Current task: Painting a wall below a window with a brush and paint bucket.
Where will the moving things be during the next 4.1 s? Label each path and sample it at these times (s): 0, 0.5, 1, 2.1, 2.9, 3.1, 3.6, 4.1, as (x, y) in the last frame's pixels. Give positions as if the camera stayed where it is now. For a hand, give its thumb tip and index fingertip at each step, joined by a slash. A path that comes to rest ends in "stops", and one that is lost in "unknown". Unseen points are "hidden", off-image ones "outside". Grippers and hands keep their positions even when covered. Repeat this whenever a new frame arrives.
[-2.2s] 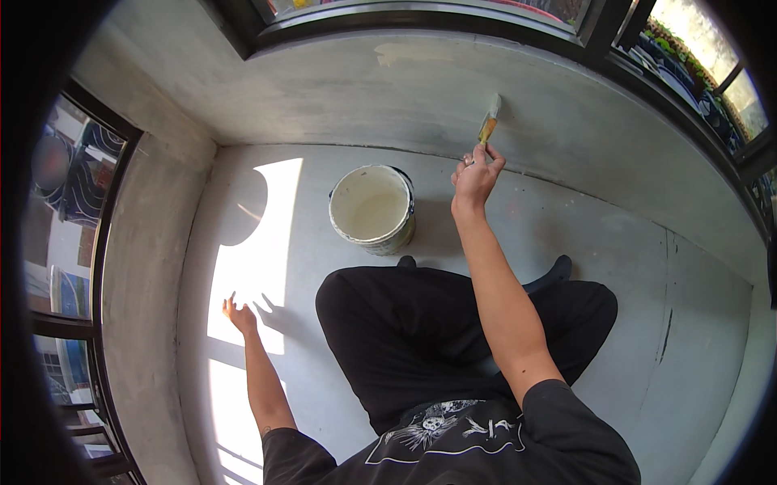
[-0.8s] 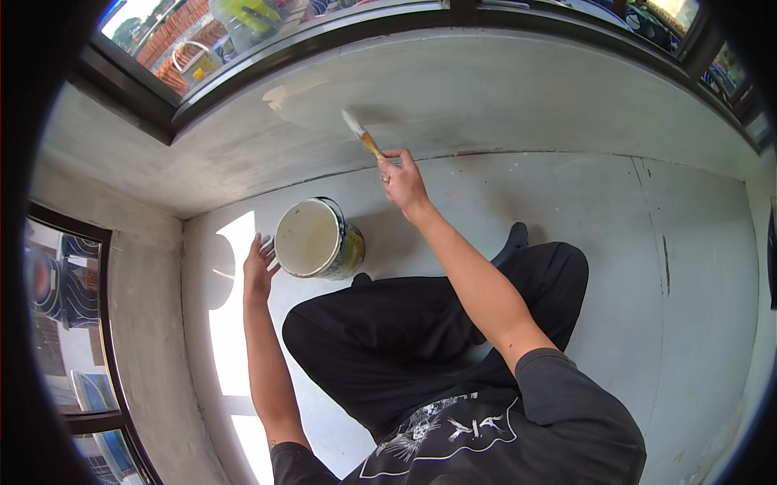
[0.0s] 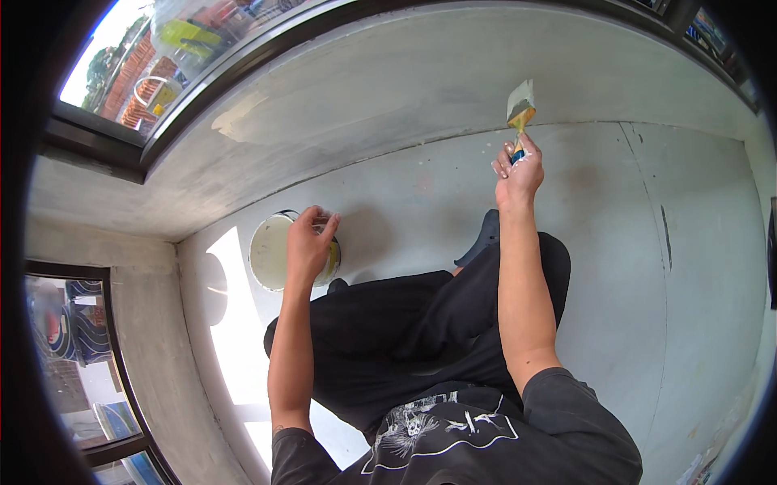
paintbrush with yellow and blue handle: (521, 118) (551, 114) (536, 108) (545, 110) (546, 109) (543, 110) (531, 109) (434, 116)
left hand: (338, 217)/(330, 220) (479, 207)/(469, 176) (509, 168)/(504, 139) (514, 181)/(520, 153) (426, 184)/(407, 156) (400, 183)/(372, 166) (448, 194)/(449, 178) (370, 247)/(363, 250)
right hand: (524, 135)/(522, 135) (559, 137)/(551, 134) (549, 136)/(537, 128) (556, 138)/(545, 134) (557, 135)/(549, 135) (554, 132)/(546, 132) (539, 130)/(534, 131) (424, 136)/(430, 137)

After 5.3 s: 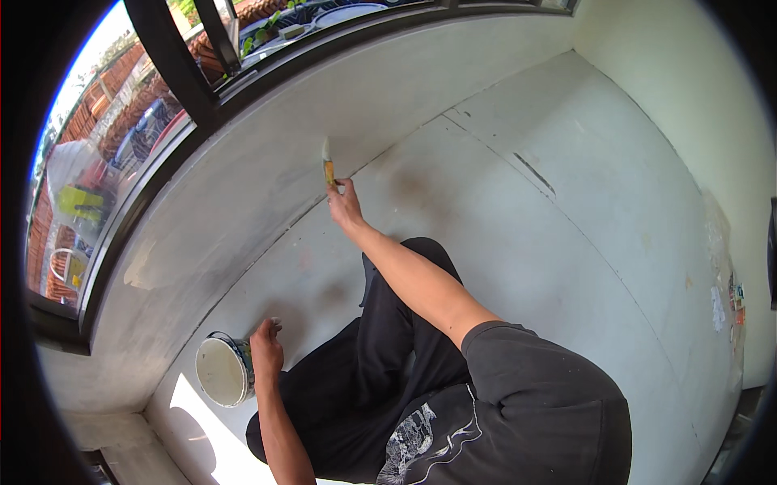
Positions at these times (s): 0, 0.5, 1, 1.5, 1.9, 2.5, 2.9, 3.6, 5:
paintbrush with yellow and blue handle: (329, 170) (266, 230) (322, 173) (258, 248) (313, 190) (273, 258) (333, 177) (268, 233) (342, 171)
left hand: (272, 328)/(277, 322) (268, 346)/(273, 335) (273, 343)/(270, 347) (274, 341)/(273, 343) (278, 341)/(279, 343) (289, 334)/(286, 337) (288, 331)/(286, 332) (297, 338)/(295, 341) (293, 342)/(290, 344)
right hand: (326, 186)/(333, 183) (279, 244)/(283, 232) (316, 195)/(328, 191) (277, 266)/(276, 251) (325, 210)/(330, 199) (290, 262)/(291, 251) (335, 192)/(343, 185) (284, 246)/(284, 235) (338, 195)/(345, 185)

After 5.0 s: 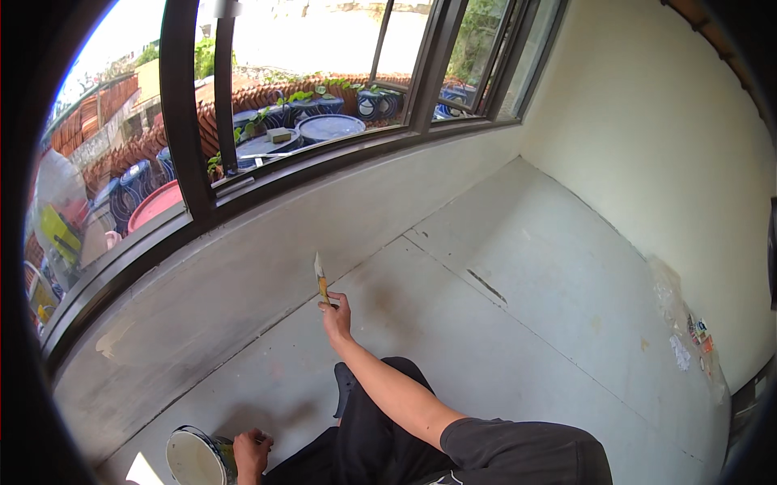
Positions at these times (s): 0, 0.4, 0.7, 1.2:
paintbrush with yellow and blue handle: (322, 283) (259, 340) (282, 316) (280, 329)
right hand: (316, 304)/(323, 295) (272, 354)/(270, 342) (292, 331)/(292, 320) (286, 344)/(287, 333)

